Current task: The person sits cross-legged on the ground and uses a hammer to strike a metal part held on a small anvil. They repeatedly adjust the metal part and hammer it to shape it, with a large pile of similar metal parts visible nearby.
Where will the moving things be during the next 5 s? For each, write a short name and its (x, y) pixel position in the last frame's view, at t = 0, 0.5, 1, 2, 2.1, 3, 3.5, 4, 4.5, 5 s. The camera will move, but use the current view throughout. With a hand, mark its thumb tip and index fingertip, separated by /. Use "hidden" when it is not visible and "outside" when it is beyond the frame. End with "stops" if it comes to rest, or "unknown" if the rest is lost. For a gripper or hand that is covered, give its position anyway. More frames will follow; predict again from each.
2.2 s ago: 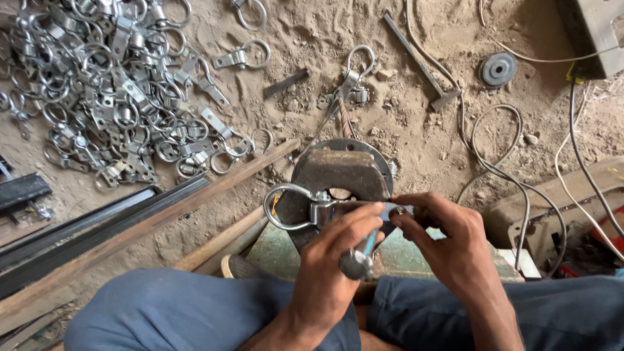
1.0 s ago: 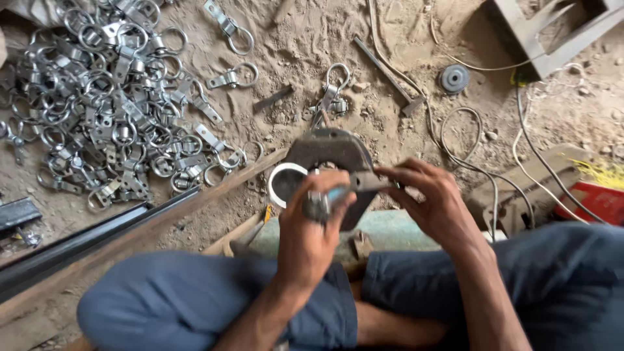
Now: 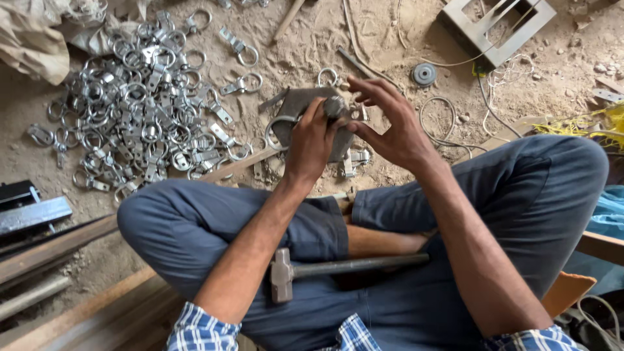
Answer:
metal ring shackle with flat strap: (302, 130) (326, 123) (330, 122) (318, 126) (318, 126) (321, 124) (323, 125) (321, 124) (322, 124) (316, 128)
blue steel chisel: (334, 108) (363, 101) (355, 113) (348, 115) (347, 116) (349, 116) (347, 115) (347, 112) stops
left hand: (344, 119)/(339, 108) (332, 130)/(324, 104) (337, 125)/(331, 113) (354, 123)/(348, 112) (356, 122)/(348, 113) (358, 121)/(349, 109) (357, 120)/(349, 111) (356, 124)/(348, 110) (355, 122)/(349, 109) (356, 115)/(353, 113)
right hand: (343, 128)/(347, 78) (360, 106)/(355, 82) (356, 117)/(352, 96) (349, 119)/(345, 98) (347, 118)/(342, 99) stops

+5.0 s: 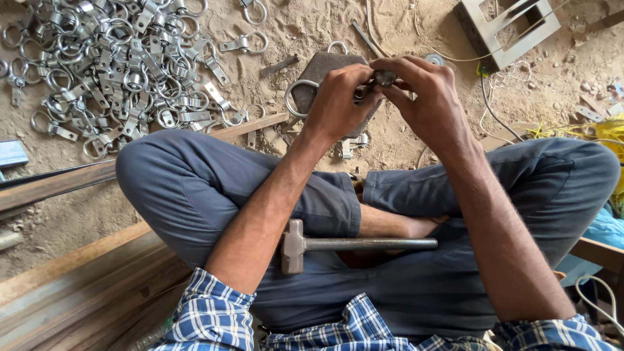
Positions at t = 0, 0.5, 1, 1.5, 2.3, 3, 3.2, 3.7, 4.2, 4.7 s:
blue steel chisel: (378, 82) (373, 80) (372, 86) (370, 88) (365, 92) (363, 92) (362, 92) (368, 86) (370, 82) (373, 85)
metal-handled hammer: (337, 245) (337, 245) (336, 243) (421, 174) (425, 99) (411, 109) (415, 106) (424, 110) (427, 107) outside
right hand: (377, 90)/(374, 66) (412, 107)/(421, 81) (322, 255)/(327, 237) (415, 190)/(420, 176) (422, 90)/(423, 98) (407, 104)/(420, 109) (407, 107)/(422, 108) (415, 112)/(428, 106) (416, 109)/(429, 107) (484, 129)/(484, 125)

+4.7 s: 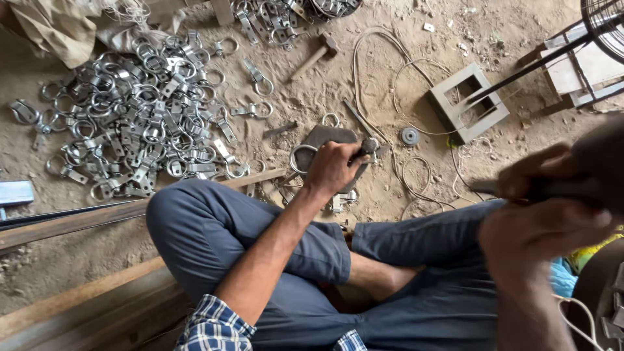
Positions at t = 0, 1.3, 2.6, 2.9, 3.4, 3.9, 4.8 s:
blue steel chisel: (365, 148) (344, 149) (336, 148) (334, 150) (348, 147) (359, 148) (348, 146)
metal-handled hammer: (575, 187) (472, 218) (466, 213) (467, 212) (452, 214) (559, 171) (448, 228)
left hand: (368, 156)/(362, 156) (360, 154)/(358, 145) (355, 152)/(353, 144) (354, 154)/(352, 145) (361, 156)/(354, 149) (365, 155)/(363, 148) (362, 153)/(359, 148)
right hand: (452, 183)/(452, 180) (485, 208)/(457, 216) (477, 205)/(450, 213) (478, 205)/(451, 213) (457, 209)/(437, 217) (488, 175)/(482, 171) (459, 220)/(432, 221)

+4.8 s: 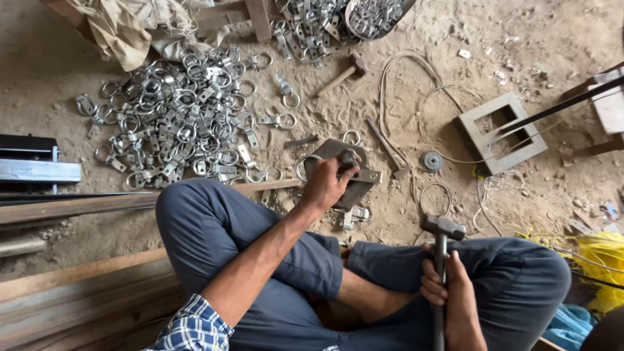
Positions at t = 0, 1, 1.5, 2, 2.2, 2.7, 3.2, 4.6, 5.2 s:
blue steel chisel: (346, 161) (349, 166) (358, 171) (356, 176) (360, 171) (342, 158) (348, 161) (369, 167) (350, 168)
metal-handled hammer: (441, 259) (442, 253) (410, 230) (395, 207) (426, 235) (443, 250) (443, 247) (411, 204) (450, 253)
left hand: (358, 170)/(357, 164) (360, 175)/(357, 168) (363, 180)/(363, 170) (367, 185)/(366, 171) (367, 180)/(363, 171) (359, 166)/(360, 157) (363, 170)/(362, 162) (371, 175)/(371, 160) (362, 178)/(360, 169)
right hand: (453, 252)/(425, 249) (453, 245)/(424, 235) (405, 240)/(406, 234) (394, 228)/(401, 223) (436, 245)/(418, 250) (453, 248)/(428, 253) (451, 245)/(427, 250) (406, 226)/(402, 233) (463, 252)/(435, 259)

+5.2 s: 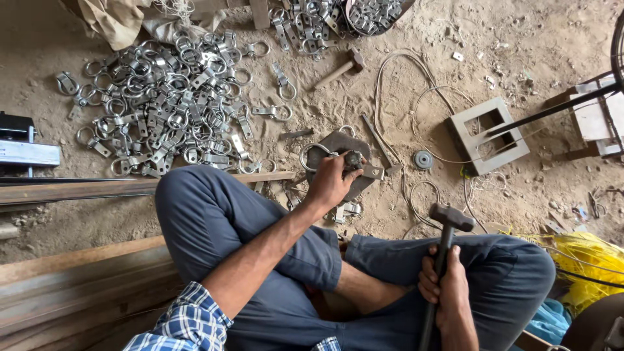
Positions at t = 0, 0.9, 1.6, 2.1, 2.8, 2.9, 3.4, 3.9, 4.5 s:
blue steel chisel: (352, 162) (367, 171) (338, 144) (345, 149) (356, 150) (356, 149) (303, 126) (343, 109) (394, 181)
metal-handled hammer: (445, 248) (570, 270) (441, 261) (435, 242) (434, 234) (432, 235) (445, 235) (445, 235) (436, 232)
left hand: (363, 172)/(362, 163) (359, 175)/(363, 164) (349, 149)/(348, 148) (361, 159)/(359, 152) (368, 155)/(366, 144) (368, 151)/(367, 144) (322, 144)/(314, 133) (334, 117)/(336, 117) (378, 164)/(382, 173)
right hand: (457, 247)/(430, 253) (445, 241)/(454, 227) (446, 266)/(424, 267) (446, 242)/(421, 250) (441, 238)/(416, 245) (438, 236)/(415, 244) (442, 236)/(426, 244) (444, 232)/(427, 242) (435, 233)/(421, 239)

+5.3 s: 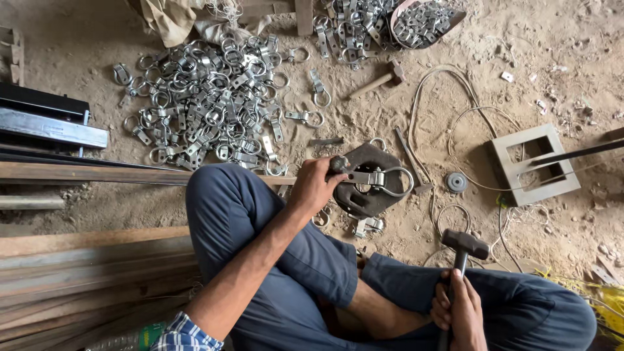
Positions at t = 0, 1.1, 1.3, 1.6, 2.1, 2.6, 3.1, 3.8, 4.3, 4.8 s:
blue steel chisel: (337, 166) (348, 167) (349, 168) (350, 161) (352, 160) (365, 251) (340, 315) (306, 213) (315, 181) (316, 188)
metal-handled hammer: (458, 270) (456, 270) (453, 268) (465, 267) (471, 281) (476, 334) outside (612, 284) (535, 209) (504, 218)
left hand: (344, 176)/(339, 172) (351, 178)/(348, 165) (354, 177)/(350, 161) (361, 171)/(359, 158) (367, 170)/(363, 160) (384, 266)/(376, 242) (373, 332)/(334, 277) (327, 218)/(316, 196) (330, 183)/(324, 178) (331, 187)/(329, 183)
right hand: (455, 271)/(440, 276) (466, 271)/(438, 275) (463, 270)/(439, 274) (468, 268)/(444, 271) (471, 271)/(451, 277) outside/(453, 334) outside (579, 286)/(571, 273) (525, 215)/(507, 201) (494, 224)/(482, 210)

